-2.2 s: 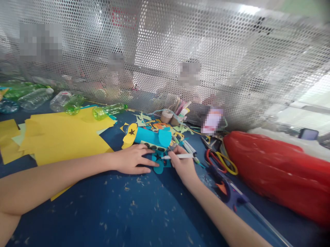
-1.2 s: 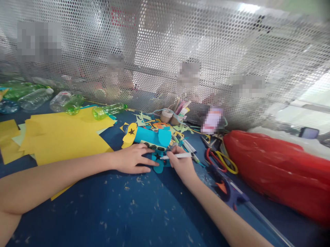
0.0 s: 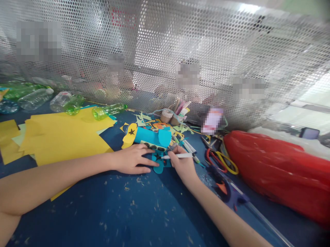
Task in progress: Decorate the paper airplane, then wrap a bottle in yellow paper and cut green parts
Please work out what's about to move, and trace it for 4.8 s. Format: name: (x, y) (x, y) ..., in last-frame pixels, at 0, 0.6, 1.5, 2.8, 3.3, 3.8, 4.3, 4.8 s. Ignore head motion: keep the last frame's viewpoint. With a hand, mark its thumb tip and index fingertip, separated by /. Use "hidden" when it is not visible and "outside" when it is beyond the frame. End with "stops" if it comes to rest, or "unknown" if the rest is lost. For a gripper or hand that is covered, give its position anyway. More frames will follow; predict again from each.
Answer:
white marker with black tip: (178, 156) (178, 156) (178, 156) (179, 156) (179, 156) (178, 156) (185, 155) (193, 158)
right hand: (168, 151)/(174, 158) (169, 152)/(174, 158) (168, 152)/(173, 158) (170, 152)/(175, 158) (170, 151)/(176, 158) (169, 152)/(175, 158) (177, 147)/(182, 156) (188, 145)/(182, 157)

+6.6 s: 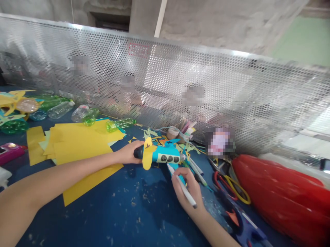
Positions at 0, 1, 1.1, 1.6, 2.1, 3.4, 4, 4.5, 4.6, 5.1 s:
blue and yellow paper airplane: (162, 154) (168, 164) stops
white marker with black tip: (184, 188) (173, 191) (173, 191) (170, 191) (177, 191) (171, 193) (172, 189) (175, 194) stops
left hand: (144, 162)/(149, 144) (151, 178)/(158, 158) stops
right hand: (174, 175)/(175, 176) (165, 180)/(166, 185) (164, 180)/(166, 185) (162, 181)/(163, 186) (169, 178)/(171, 187) (164, 181)/(166, 187) (164, 179)/(165, 181) (168, 181)/(170, 187) stops

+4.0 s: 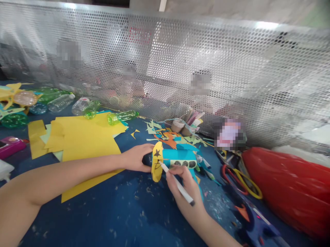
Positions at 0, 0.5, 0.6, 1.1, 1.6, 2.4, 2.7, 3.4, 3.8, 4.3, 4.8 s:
white marker with black tip: (177, 183) (180, 189) (181, 191) (179, 189) (175, 187) (182, 186) (181, 187) (179, 186) stops
right hand: (168, 173)/(170, 175) (173, 176)/(174, 182) (173, 177)/(176, 184) (171, 176)/(173, 182) (167, 176)/(168, 179) (173, 174)/(175, 179) (174, 175)/(175, 180) (171, 175)/(174, 181) (171, 174)/(174, 181) stops

